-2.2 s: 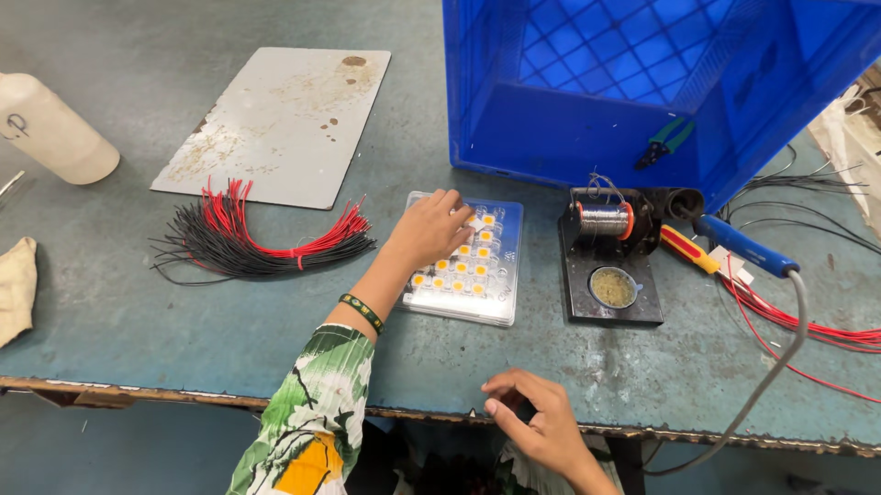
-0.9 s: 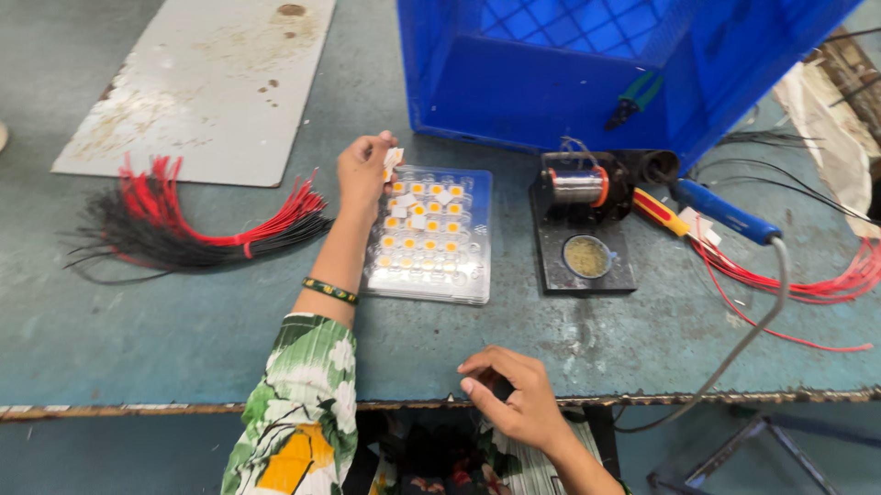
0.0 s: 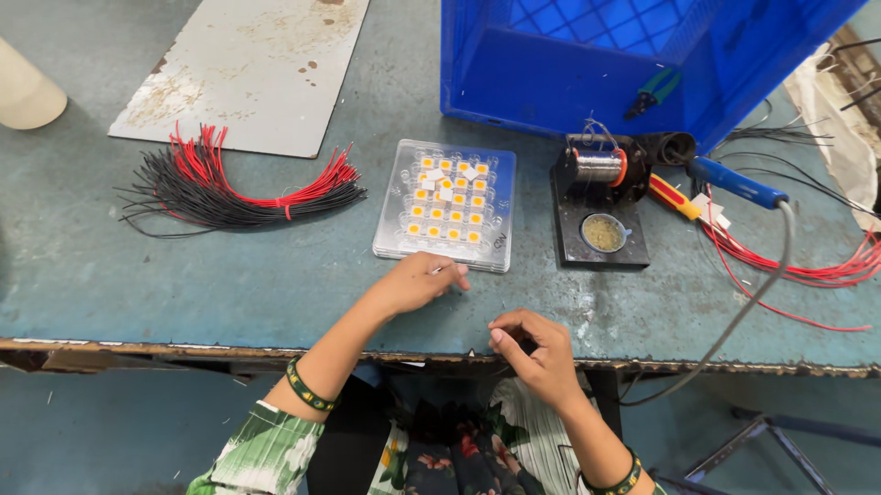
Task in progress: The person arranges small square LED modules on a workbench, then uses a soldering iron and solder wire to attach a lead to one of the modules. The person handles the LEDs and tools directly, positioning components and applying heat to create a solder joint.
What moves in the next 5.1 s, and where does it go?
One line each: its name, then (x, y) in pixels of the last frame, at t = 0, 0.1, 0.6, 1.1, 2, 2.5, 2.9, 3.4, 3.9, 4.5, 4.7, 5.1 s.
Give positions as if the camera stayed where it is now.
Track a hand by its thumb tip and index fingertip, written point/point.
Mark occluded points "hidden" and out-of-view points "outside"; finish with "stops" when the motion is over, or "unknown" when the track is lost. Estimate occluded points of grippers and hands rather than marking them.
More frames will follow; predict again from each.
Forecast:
clear plastic LED tray: (446, 205) (446, 205) (447, 176) stops
left hand: (462, 272)/(462, 288) (457, 270)/(462, 280) (461, 231)/(467, 239) (501, 263)/(481, 270) (483, 285)/(490, 256) (476, 271)/(481, 245) (479, 268)/(484, 245) (479, 264)/(483, 242) (477, 265)/(482, 251) (479, 271)/(480, 265) (467, 266)/(465, 259) (459, 274)/(456, 267)
right hand: (496, 334)/(494, 330) (497, 333)/(493, 329) (496, 335)/(495, 331) (502, 336)/(498, 335) (498, 292)/(494, 268) (504, 295)/(506, 269) (491, 293)/(492, 260) (486, 282)/(477, 256) (486, 280)/(486, 260) (486, 283)/(490, 263) (485, 284)/(488, 264) (483, 278)/(485, 252)

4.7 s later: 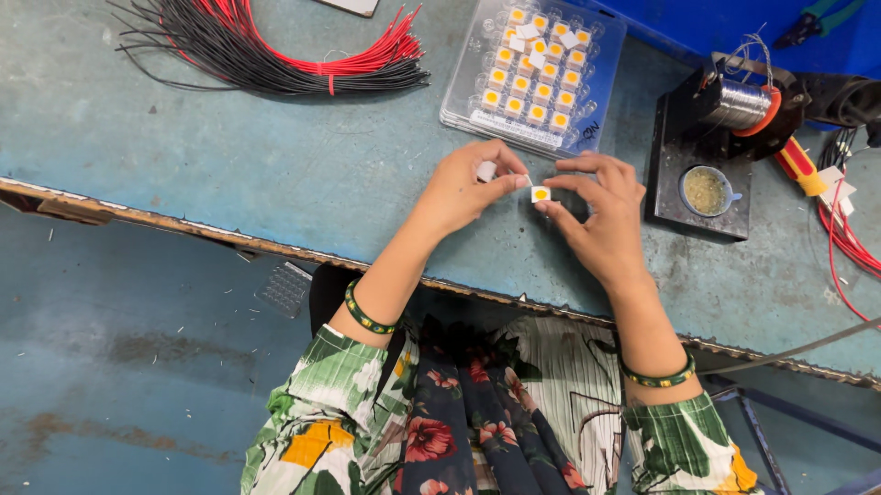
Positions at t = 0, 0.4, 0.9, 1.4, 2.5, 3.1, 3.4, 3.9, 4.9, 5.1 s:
square white and yellow LED module: (541, 195) (531, 186) stops
square white and yellow LED module: hidden hidden hidden hidden hidden hidden hidden (488, 193) (482, 176) (482, 176)
square white and yellow LED module: hidden hidden (491, 188) (511, 197) (515, 209) (511, 213) (508, 219) (514, 214) stops
left hand: (522, 183)/(520, 174) (510, 191)/(509, 182) (484, 135)/(516, 136) (499, 147)/(533, 153) (463, 185)/(458, 178) (492, 233)/(498, 197) (491, 230)/(492, 204) (475, 205)/(472, 185) (475, 186)/(511, 176) (480, 200)/(506, 179)
right hand: (538, 208)/(549, 186) (536, 200)/(547, 171) (522, 207)/(538, 174) (520, 207)/(523, 191) (519, 210)/(514, 194) (513, 214)/(509, 194) (512, 220)/(507, 198) (521, 206)/(522, 189) (507, 226)/(515, 196) (505, 223)/(511, 196)

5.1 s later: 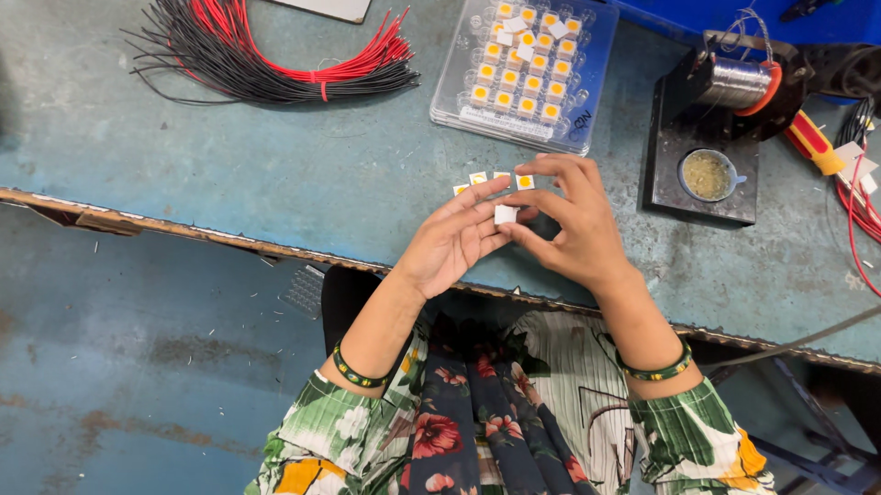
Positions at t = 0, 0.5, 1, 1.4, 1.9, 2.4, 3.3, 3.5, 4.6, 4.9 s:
square white and yellow LED module: (505, 214) (525, 194) (530, 201) stops
square white and yellow LED module: hidden hidden hidden hidden hidden (471, 213) (531, 223) (528, 232) (509, 200) (509, 200)
square white and yellow LED module: hidden hidden hidden hidden hidden hidden (468, 203) (473, 199) (479, 221) (482, 233)
left hand: (481, 203)/(509, 181) (502, 211)/(522, 190) (480, 212)/(485, 190) (486, 214)/(487, 189) (484, 212)/(482, 173) (457, 214)/(466, 182) (463, 199)/(461, 169) (467, 198)/(464, 171) (469, 228)/(472, 209) (472, 243)/(479, 222)
right hand: (507, 225)/(510, 198) (538, 194)/(541, 188) (540, 202)/(547, 197) (536, 203)/(541, 188) (540, 192)/(551, 176) (533, 198)/(542, 179) (538, 232)/(547, 222) (539, 244)/(543, 235) (536, 212)/(543, 201) (535, 213)/(541, 200)

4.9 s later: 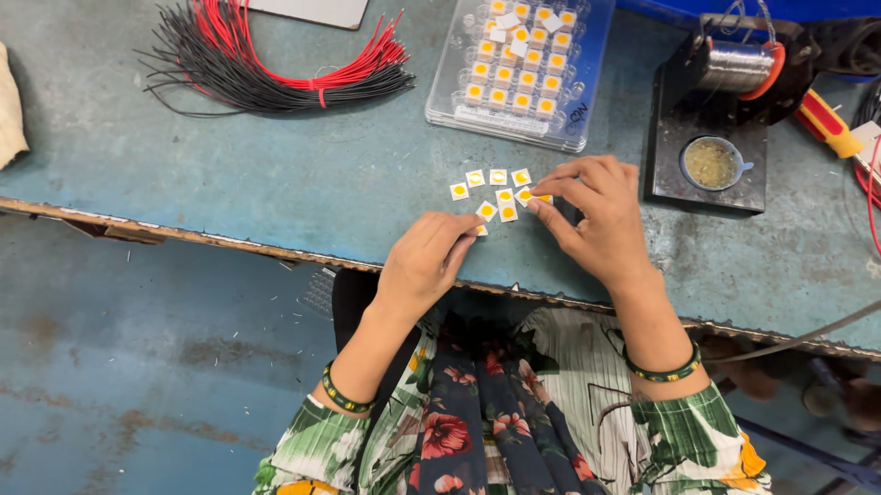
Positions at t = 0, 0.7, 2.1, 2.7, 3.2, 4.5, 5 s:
square white and yellow LED module: (479, 230) (488, 213) stops
square white and yellow LED module: hidden hidden hidden hidden hidden (536, 186) (543, 220)
left hand: (471, 240)/(477, 219) (482, 234)/(486, 200) (506, 56)/(516, 31) (510, 64)/(519, 25) (518, 44)/(510, 23) (530, 181)/(536, 177) (528, 227)/(533, 217)
right hand: (534, 208)/(539, 195) (530, 207)/(537, 194) (532, 198)/(538, 191) (531, 198)/(537, 191) (534, 192)/(540, 188) (565, 173)/(568, 161) (572, 182)/(567, 169)

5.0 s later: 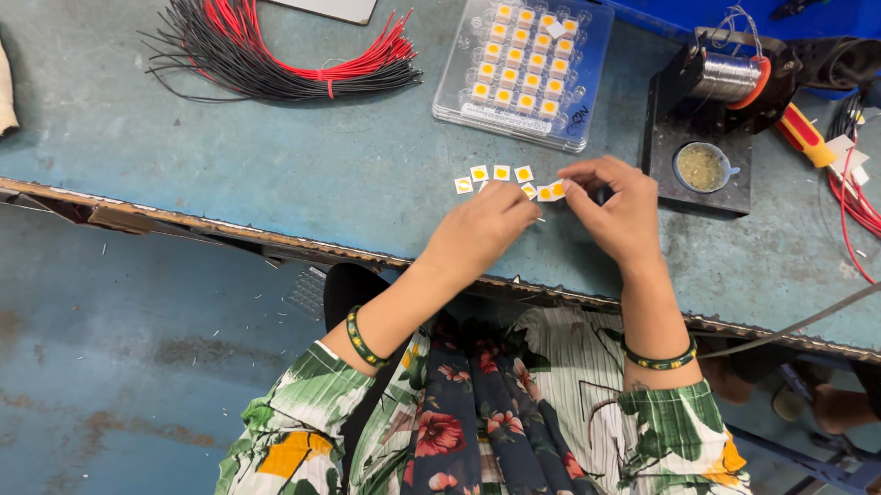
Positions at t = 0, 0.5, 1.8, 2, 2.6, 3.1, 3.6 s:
square white and yellow LED module: (559, 188) (559, 198) (557, 209) stops
square white and yellow LED module: hidden hidden hidden hidden (468, 217) (468, 220) (487, 227)
left hand: (525, 226)/(530, 216) (522, 240)/(529, 233) (449, 202)/(452, 191) (438, 200)/(436, 185) (457, 223)/(470, 201) (473, 233)/(458, 207) (492, 236)/(483, 220)
right hand: (567, 184)/(562, 171) (562, 194)/(557, 182) (550, 197)/(562, 171) stops

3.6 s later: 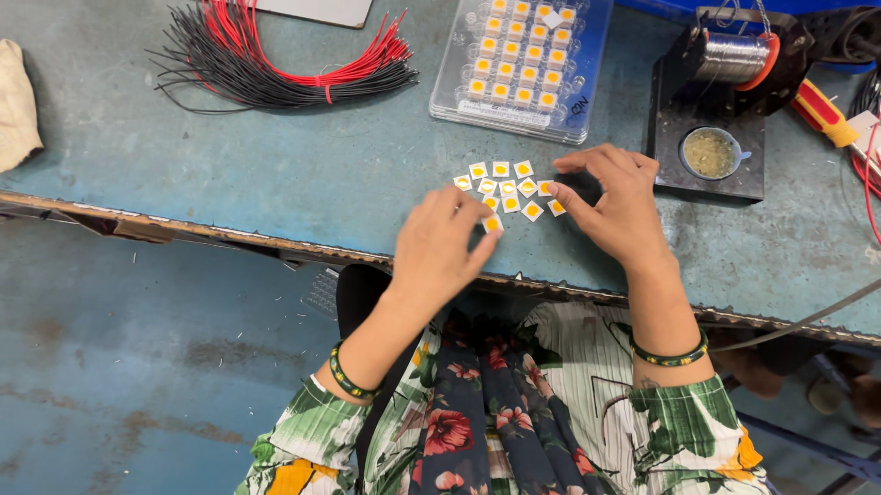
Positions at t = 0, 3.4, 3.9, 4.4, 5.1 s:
square white and yellow LED module: (552, 19) outside (579, 171) (544, 230) (544, 219)
left hand: (495, 234)/(485, 218) outside (568, 158)/(558, 158) (530, 219)/(523, 217) (497, 190)/(507, 169)

